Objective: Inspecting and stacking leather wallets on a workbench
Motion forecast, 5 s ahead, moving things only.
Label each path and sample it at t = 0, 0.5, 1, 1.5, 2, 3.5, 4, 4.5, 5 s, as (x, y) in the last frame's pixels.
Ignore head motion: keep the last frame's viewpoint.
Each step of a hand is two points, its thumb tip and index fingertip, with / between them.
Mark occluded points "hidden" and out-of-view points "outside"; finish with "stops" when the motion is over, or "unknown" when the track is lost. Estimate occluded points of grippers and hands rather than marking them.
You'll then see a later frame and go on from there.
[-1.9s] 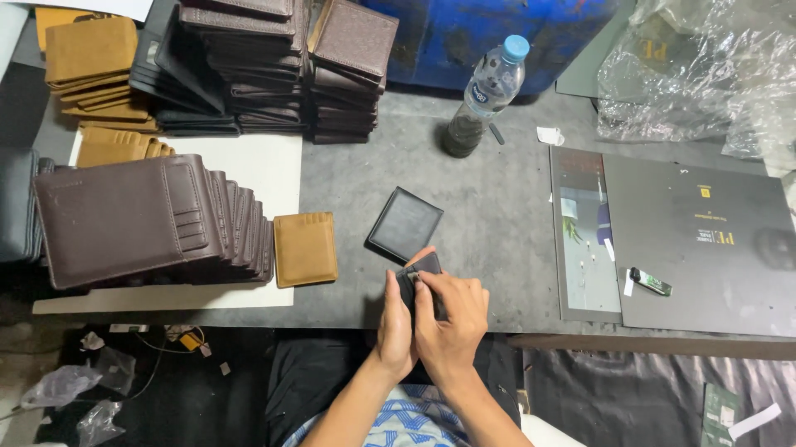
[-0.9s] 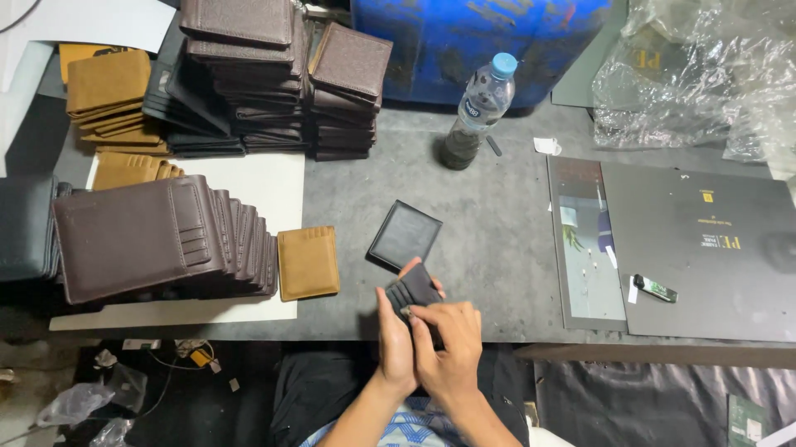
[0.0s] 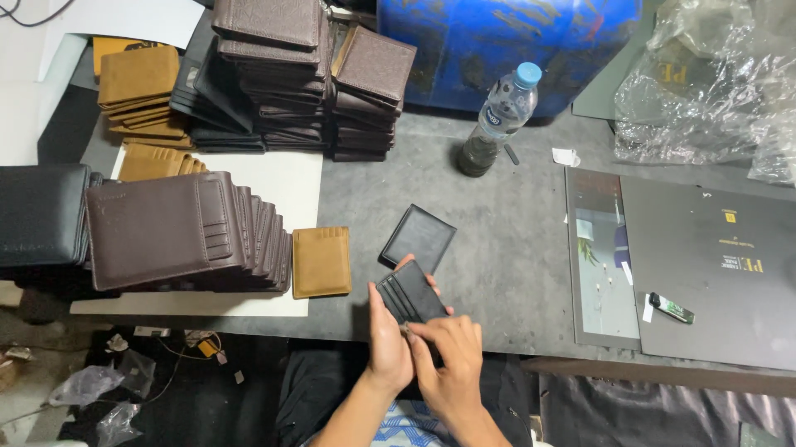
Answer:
black leather card holder: (412, 296) (426, 295) (429, 295) (400, 293) (412, 303) (403, 296) (449, 342) (493, 305) (503, 304)
small brown rag: (405, 328) (408, 304) (414, 306) (460, 342) (442, 331) (515, 278) (510, 262) stops
left hand: (372, 282)/(412, 258) (397, 293)/(436, 271) (400, 295)/(434, 271) (352, 275)/(393, 248) (368, 282)/(412, 257) (351, 277)/(400, 255) (438, 289)/(467, 309) (449, 261)/(419, 213) (430, 244)/(391, 177)
right hand: (414, 332)/(409, 329) (422, 312)/(415, 310) (427, 312)/(420, 311) (470, 336)/(467, 331) (458, 329)/(452, 326) (524, 291)/(526, 271) (466, 324)/(458, 320) (518, 321)/(521, 314) (525, 323)/(532, 318)

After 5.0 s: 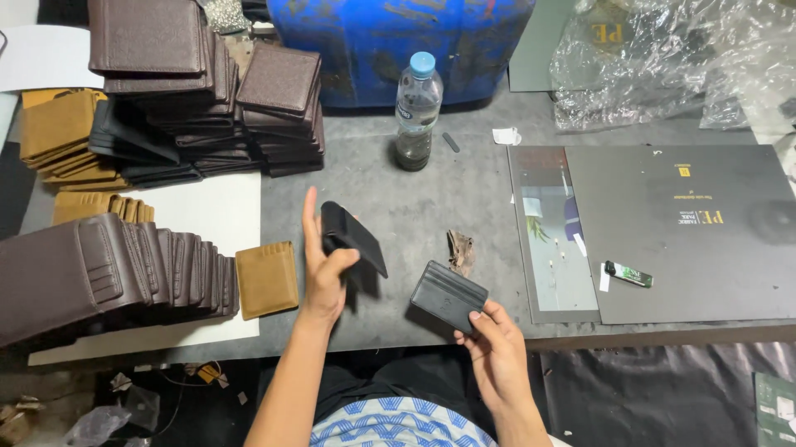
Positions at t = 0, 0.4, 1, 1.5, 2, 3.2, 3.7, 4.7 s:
black leather card holder: (449, 298) (410, 307) (423, 307) (386, 337) (382, 338) (379, 357) (380, 358) (421, 305)
black leather bifold wallet: (353, 240) (342, 279) (361, 322) (354, 327) (357, 340) (356, 353) (354, 357) (378, 372)
left hand: (354, 251)/(310, 190) (300, 253)/(346, 227) (317, 284)/(383, 267) (342, 320)/(394, 283) (366, 317)/(401, 290) (365, 315)/(414, 301) (362, 306)/(421, 311) (376, 310)/(426, 361)
right hand: (472, 315)/(479, 308) (427, 331)/(435, 296) (436, 333)/(455, 301) (404, 333)/(415, 341) (391, 344)/(413, 364) (374, 401)/(381, 318) (374, 370)/(392, 327) (440, 294)/(451, 281)

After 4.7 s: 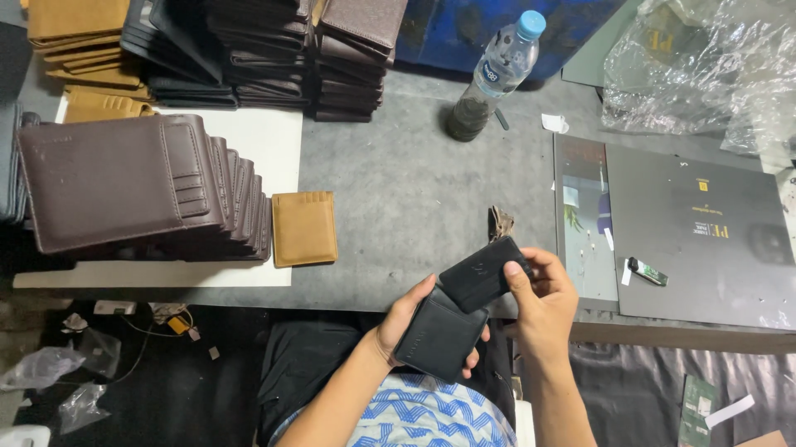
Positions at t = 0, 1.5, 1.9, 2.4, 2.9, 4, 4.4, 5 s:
black leather bifold wallet: (440, 335) (414, 244) (401, 246) (400, 246) (395, 249) (395, 276) (358, 276) (152, 387)
left hand: (435, 273)/(486, 329) (394, 198)/(438, 210) (381, 202)/(423, 192) (378, 201)/(424, 195) (378, 203)/(423, 201) (388, 240)/(416, 223) (345, 294)/(359, 283) (137, 396)/(127, 379)
right hand: (510, 265)/(518, 254) (424, 215)/(420, 203) (379, 256)/(407, 212) (381, 261)/(410, 209) (384, 259)/(407, 207) (381, 310)/(408, 231) (364, 312)/(375, 228) (165, 404)/(161, 325)

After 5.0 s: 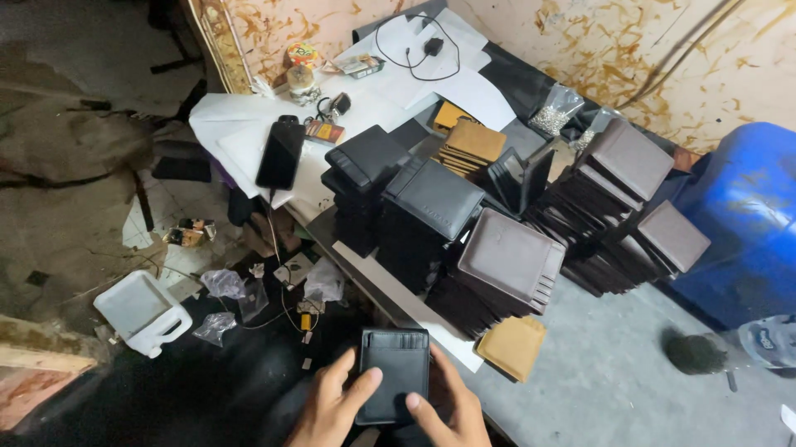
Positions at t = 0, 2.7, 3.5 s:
black leather bifold wallet: (393, 375) (363, 145) hidden
left hand: (373, 371)/(353, 352) (516, 403)/(524, 416) (607, 407)/(607, 414)
right hand: (410, 395)/(422, 340) (557, 433)/(550, 418) (601, 415)/(594, 424)

